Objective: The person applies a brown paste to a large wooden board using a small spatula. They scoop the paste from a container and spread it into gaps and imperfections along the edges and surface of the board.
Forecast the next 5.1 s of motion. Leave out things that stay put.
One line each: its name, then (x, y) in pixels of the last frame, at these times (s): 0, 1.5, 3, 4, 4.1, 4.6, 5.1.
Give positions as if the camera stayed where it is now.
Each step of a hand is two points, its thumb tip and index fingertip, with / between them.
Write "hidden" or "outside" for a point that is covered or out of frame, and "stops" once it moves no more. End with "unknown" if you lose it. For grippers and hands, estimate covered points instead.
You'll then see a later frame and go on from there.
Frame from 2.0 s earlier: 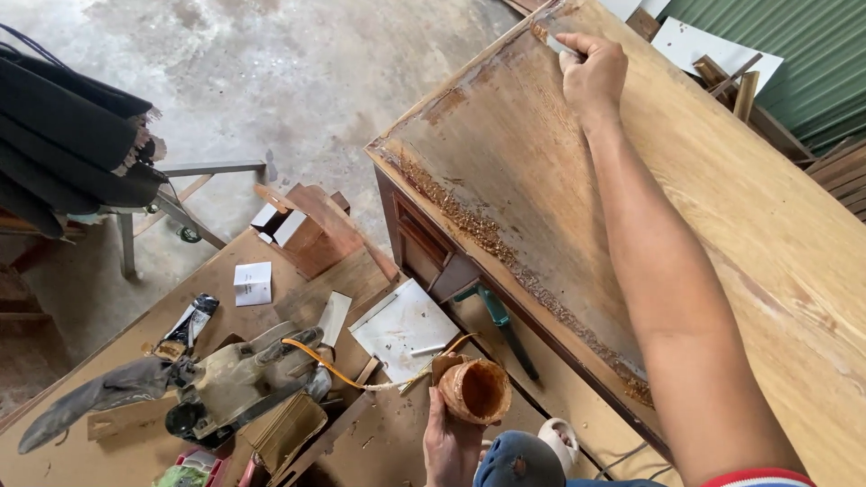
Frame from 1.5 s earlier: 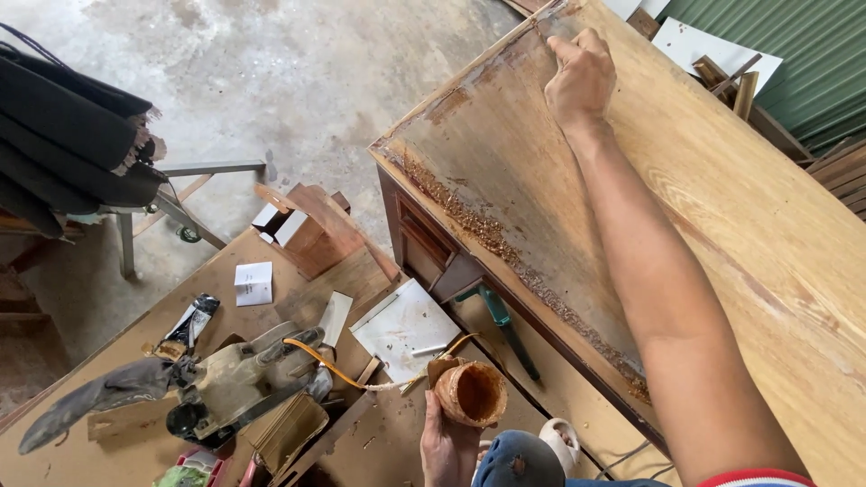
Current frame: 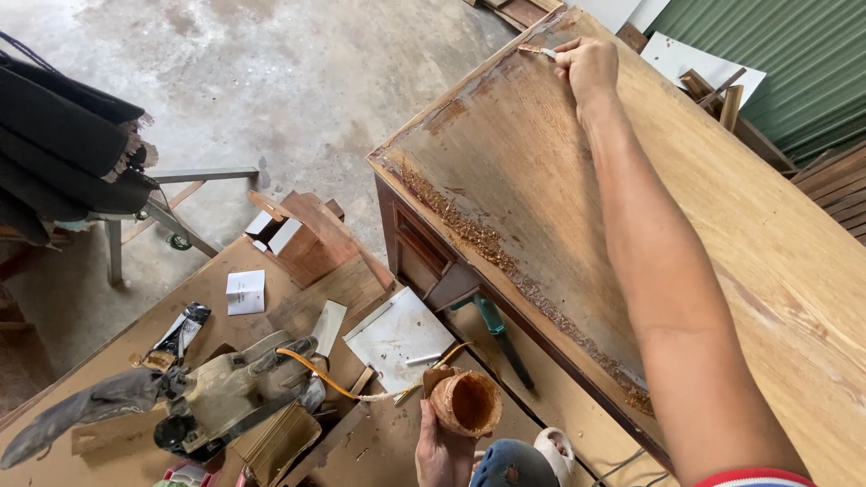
small metal spatula: (544, 51) (536, 56) (535, 68) (550, 55) (548, 53) (544, 74) (541, 57)
right hand: (561, 68)/(555, 55) (562, 79)/(540, 63) (548, 78)/(532, 82) (568, 63)/(548, 51) (568, 61)/(548, 51) (561, 81)/(537, 72) (550, 67)/(546, 60)

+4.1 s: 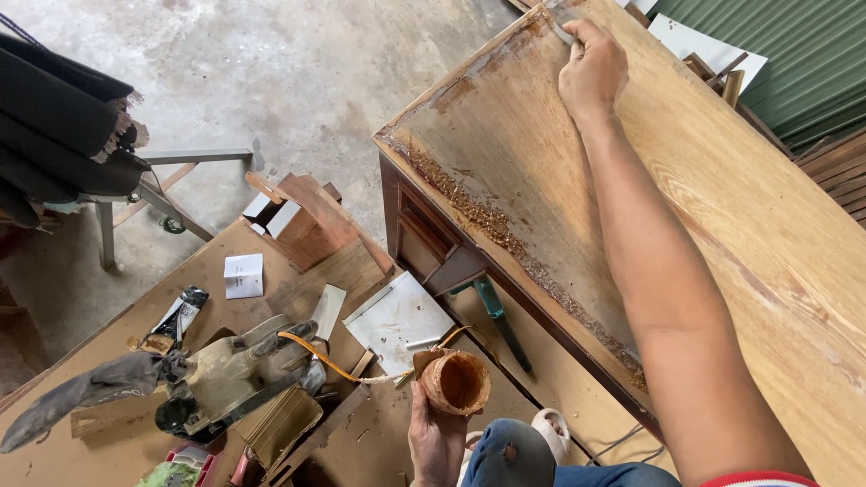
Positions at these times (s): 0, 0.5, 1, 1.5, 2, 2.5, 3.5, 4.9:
small metal spatula: (560, 31) (556, 53) (553, 34) (534, 51) (581, 149) outside outside outside
round container of brown paste: (455, 383) (457, 381) (455, 381) (456, 378) (456, 382) (533, 470) outside outside
left hand: (413, 384)/(436, 358) (416, 384)/(440, 359) (417, 384)/(438, 360) (416, 382)/(436, 357) (420, 380)/(446, 356) (490, 441)/(521, 421) outside outside
right hand: (580, 40)/(560, 29) (572, 61)/(549, 50) (561, 46)/(557, 38) (548, 68)/(543, 63) (603, 171)/(600, 158) outside outside outside

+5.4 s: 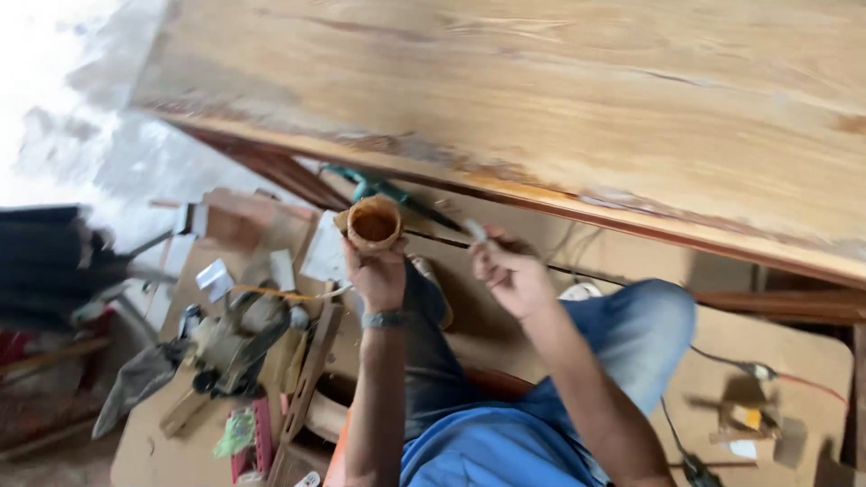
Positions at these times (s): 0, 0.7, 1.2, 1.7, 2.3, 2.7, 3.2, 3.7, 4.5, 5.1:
small metal spatula: (468, 225) (467, 178) (457, 175) (443, 176) (501, 186) (498, 189) (491, 186) (531, 197) (508, 267) (521, 297)
round container of brown paste: (374, 225) (349, 225) (349, 224) (349, 225) (352, 223) (354, 224) (355, 223) (352, 221) (480, 255) (510, 265)
left hand: (344, 237)/(362, 215) (318, 237)/(336, 214) (323, 237)/(340, 215) (326, 237)/(341, 216) (332, 235)/(347, 215) (335, 236)/(350, 214) (333, 234)/(351, 212) (333, 233)/(352, 210) (455, 229)/(468, 211) (485, 240)/(483, 217)
right hand: (484, 244)/(484, 231) (486, 201)/(481, 191) (475, 206)/(461, 196) (442, 212)/(431, 200) (504, 220)/(496, 210) (504, 217)/(496, 211) (500, 215)/(492, 208) (542, 224)/(534, 220) (528, 279)/(509, 277) (534, 301)/(529, 292)

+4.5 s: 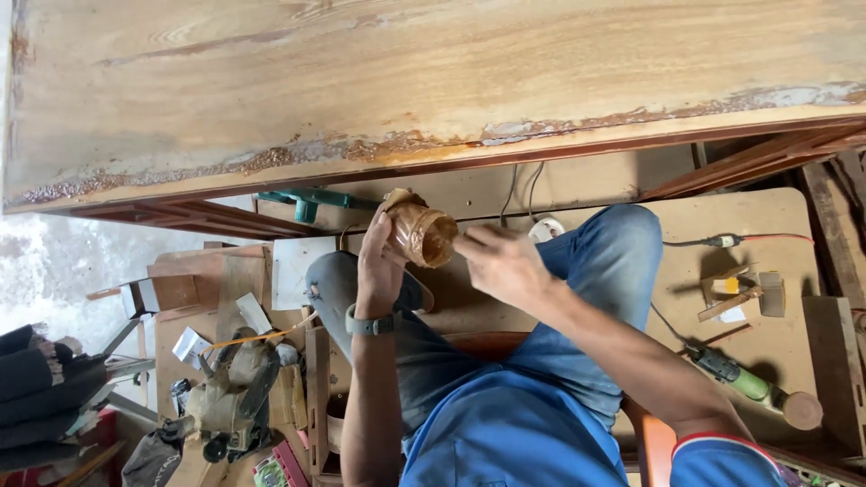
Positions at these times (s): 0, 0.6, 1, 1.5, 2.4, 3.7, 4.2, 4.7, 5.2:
small metal spatula: (448, 237) (472, 261) (509, 236) (556, 216) (606, 137) (539, 196) (541, 251) (517, 237) (506, 255)
round container of brown paste: (422, 233) (454, 233) (486, 224) (513, 219) (443, 262) (485, 203) (501, 224) (512, 229) (492, 228)
left hand: (387, 216)/(397, 193) (419, 217)/(413, 195) (450, 218)/(462, 195) (479, 212)/(507, 204) (420, 254)/(436, 250) (449, 198)/(476, 195) (459, 195)/(488, 181) (479, 200)/(511, 192) (460, 205)/(478, 196)
right hand: (471, 242)/(451, 246) (485, 261)/(479, 253) (530, 246)/(522, 237) (576, 236)/(571, 227) (625, 167)/(612, 158) (561, 212)/(546, 203) (574, 254)/(568, 256) (536, 245)/(525, 254) (513, 260)/(507, 265)

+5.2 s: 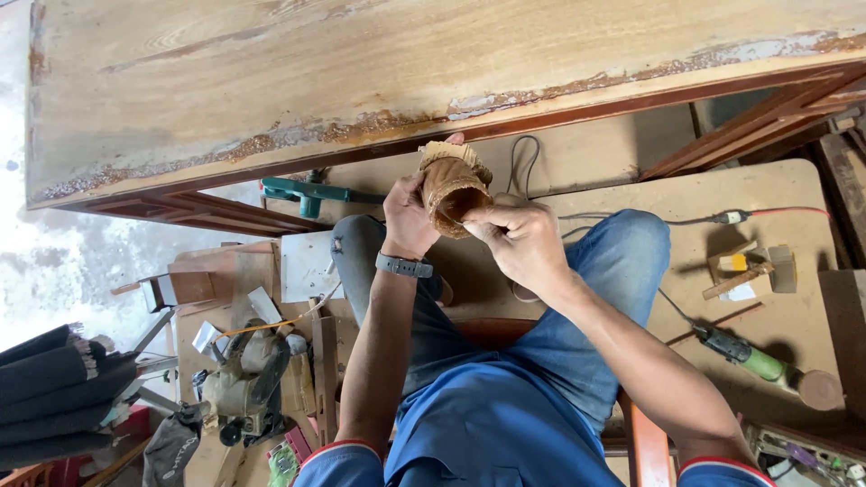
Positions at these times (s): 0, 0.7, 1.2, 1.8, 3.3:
small metal spatula: (460, 215) (481, 233) (515, 198) (574, 112) (565, 107)
round container of brown paste: (456, 196) (458, 201) (476, 190) (500, 175) (444, 247)
left hand: (425, 176)/(440, 165) (432, 195)/(442, 153) (440, 192)/(445, 164) (461, 173)/(477, 170) (418, 250)/(431, 239)
right hand: (468, 220)/(461, 224) (489, 232)/(485, 228) (534, 203)/(531, 207) (597, 125)/(594, 123) (585, 122)/(580, 117)

